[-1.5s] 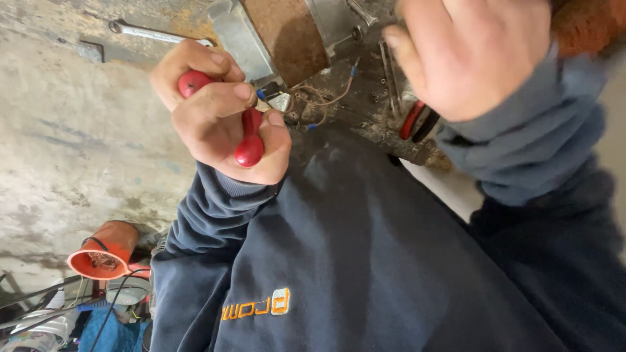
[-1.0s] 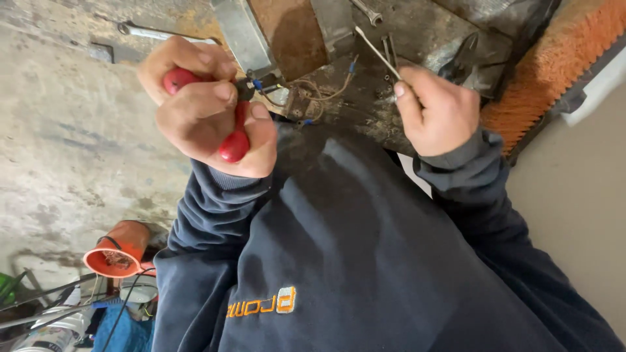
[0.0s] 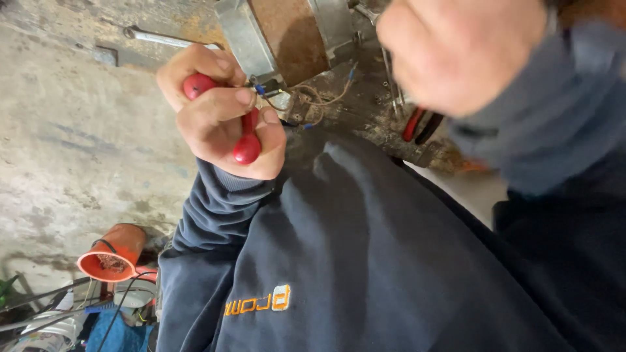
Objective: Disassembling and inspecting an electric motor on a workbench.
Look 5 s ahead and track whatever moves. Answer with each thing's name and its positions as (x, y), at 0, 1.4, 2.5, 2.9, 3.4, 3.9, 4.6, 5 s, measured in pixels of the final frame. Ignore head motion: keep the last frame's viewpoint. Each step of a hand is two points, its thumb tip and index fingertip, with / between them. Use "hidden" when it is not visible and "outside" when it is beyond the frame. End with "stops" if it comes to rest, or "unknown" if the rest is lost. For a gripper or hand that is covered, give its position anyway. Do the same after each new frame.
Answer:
red-handled pliers: (235, 108) (253, 104) (243, 106) (248, 102) (244, 104) (248, 106) (246, 105) (247, 101)
small combination wrench: (386, 61) hidden hidden (380, 44) (366, 60) stops
left hand: (267, 105)/(240, 95) (277, 111)/(222, 105) (273, 107)/(229, 105) (278, 103)/(235, 99) (275, 103)/(229, 100) (276, 106)/(233, 103) (279, 106)/(234, 103) (281, 104)/(236, 97)
right hand: (394, 48)/(406, 40) (407, 37)/(414, 18) (423, 45)/(412, 28) (387, 37)/(386, 47) (379, 54)/(372, 75) (374, 56)/(362, 71) (369, 53)/(362, 77) (375, 51)/(367, 74)

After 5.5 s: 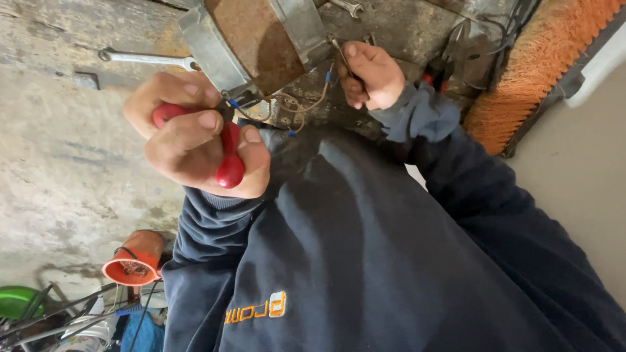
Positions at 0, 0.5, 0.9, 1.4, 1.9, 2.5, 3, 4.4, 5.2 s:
red-handled pliers: (215, 127) (216, 129) (216, 128) (217, 130) (218, 137) (222, 143) (217, 145) (212, 152) (218, 152)
small combination wrench: (344, 59) (338, 54) (335, 46) (336, 50) (333, 46) (329, 38) (334, 35) hidden (343, 31)
left hand: (252, 122)/(204, 124) (253, 124)/(208, 123) (250, 126)/(207, 124) (253, 126)/(214, 122) (252, 132)/(216, 130) (250, 139)/(213, 138) (248, 137)/(208, 140) (241, 148)/(205, 147) (247, 146)/(217, 147)
right hand: (354, 48)/(349, 74) (345, 43)/(347, 66) (351, 30)/(354, 52) (349, 39)/(350, 56) (350, 38)/(345, 54) (357, 23)/(339, 14) outside (357, 49)/(377, 49) (368, 7)/outside

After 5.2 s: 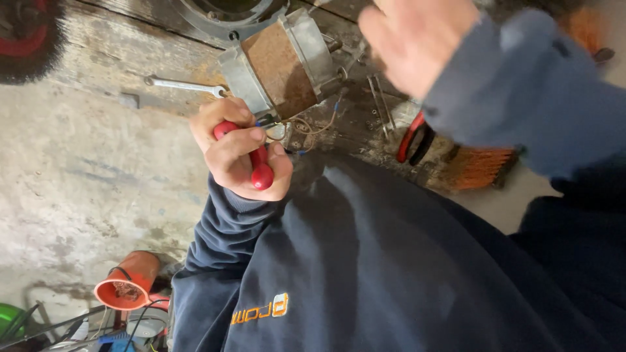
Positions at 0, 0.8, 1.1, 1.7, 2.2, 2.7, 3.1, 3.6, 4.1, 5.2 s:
red-handled pliers: (250, 145) (242, 140) (243, 141) (248, 137) (248, 136) (247, 137) (231, 135) (201, 99) (234, 41) (223, 58)
small combination wrench: (354, 59) (341, 53) (347, 58) (365, 72) (380, 84) hidden hidden hidden (412, 57) (412, 57)
left hand: (272, 144)/(252, 137) (260, 142)/(236, 129) (263, 143)/(239, 132) (270, 140)/(248, 124) (270, 139)/(248, 126) (271, 138)/(248, 128) (254, 140)/(229, 123) (204, 94)/(197, 56) (246, 67)/(261, 44) (291, 116)/(283, 122)
right hand: (374, 41)/(393, 35) (364, 35)/(348, 20) (369, 53)/(379, 39) unknown

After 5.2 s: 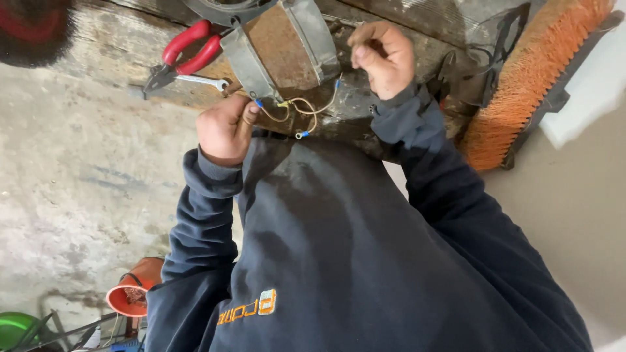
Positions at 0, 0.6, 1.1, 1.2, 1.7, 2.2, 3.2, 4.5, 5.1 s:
rusty electric motor with wires: (281, 47) (281, 47) (281, 47) (281, 47) (281, 47) (281, 47) (281, 47) (305, 73) (311, 96)
long thin bolt: hidden (243, 105) (151, 145) (202, 137) (383, 109) (414, 69) stops
left hand: (258, 103)/(252, 110) (251, 108)/(240, 98) (112, 167)/(114, 164) (161, 185)/(169, 179) (362, 97)/(360, 98) (373, 77)/(368, 48) (386, 70)/(399, 41) (304, 131)/(252, 107) (286, 106)/(264, 114)
right hand: (355, 50)/(357, 42) (350, 67)/(349, 54) (420, 87)/(427, 78) (443, 94)/(451, 87) (443, 128)/(451, 122) (439, 99)/(444, 94) (414, 95)/(416, 84) (346, 123)/(355, 56) (337, 113)/(358, 94)

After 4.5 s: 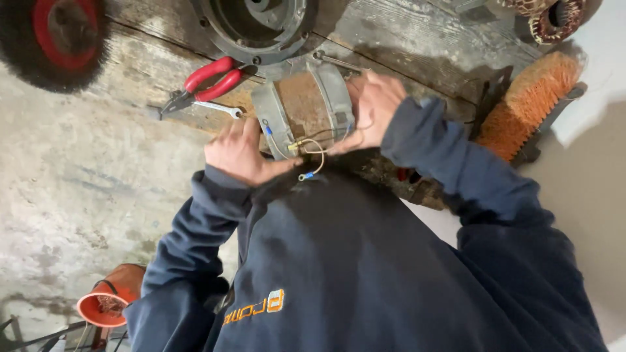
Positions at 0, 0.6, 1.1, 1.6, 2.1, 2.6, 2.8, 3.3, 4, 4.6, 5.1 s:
rusty electric motor with wires: (303, 108) (307, 127) (301, 119) (303, 114) (304, 101) (309, 91) (310, 95) (322, 100) (337, 99) (323, 69) (303, 73)
left hand: (299, 158)/(253, 133) (284, 135)/(262, 141) (277, 139)/(258, 133) (286, 163)/(258, 130) (280, 146)/(245, 111) (298, 171)/(271, 130) (293, 173)/(270, 136) (283, 164)/(273, 127) (274, 105)/(265, 84) (289, 87)/(270, 59) (275, 89)/(258, 66)
right hand: (337, 154)/(347, 96) (329, 144)/(349, 129) (332, 142)/(343, 118) (336, 145)/(343, 102) (335, 132)/(345, 88) (337, 155)/(350, 112) (334, 150)/(341, 113) (355, 135)/(357, 131) (385, 68)/(372, 40) (372, 67)/(361, 34) (395, 54)/(371, 23)

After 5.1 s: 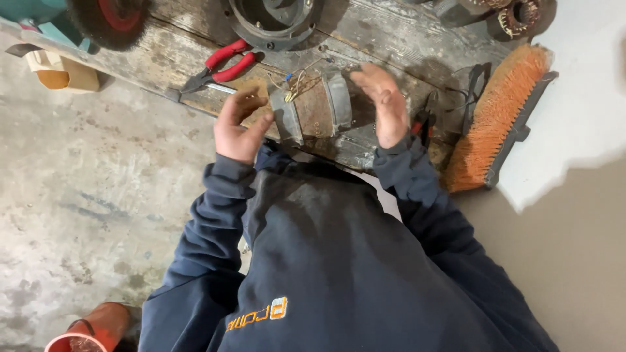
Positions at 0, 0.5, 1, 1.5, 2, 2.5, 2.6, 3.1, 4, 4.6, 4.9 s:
rusty electric motor with wires: (312, 108) (312, 108) (312, 108) (312, 108) (312, 108) (317, 119) (319, 119) (365, 129) (356, 143) (358, 137) (355, 136)
small combination wrench: (383, 106) (383, 106) (383, 106) (383, 106) (386, 111) (390, 116) (385, 135) (377, 211) (347, 171) (358, 170) (356, 168)
left hand: (268, 115)/(254, 92) (228, 111)/(227, 97) (235, 103)/(238, 93) (232, 124)/(229, 117) (274, 160)/(260, 145) (273, 158)/(289, 126) (277, 154)/(300, 133) (297, 155)/(326, 151) (274, 176)/(339, 155) (283, 178)/(332, 150) (291, 179)/(324, 147)
right hand: (384, 97)/(364, 66) (341, 127)/(350, 101) (353, 129)/(360, 107) (376, 105)/(387, 87) (365, 101)/(379, 89) (398, 106)/(407, 86) (404, 132)/(411, 119) (367, 222)/(375, 197) (356, 183)/(342, 190) (367, 180)/(351, 190) (362, 174)/(353, 183)

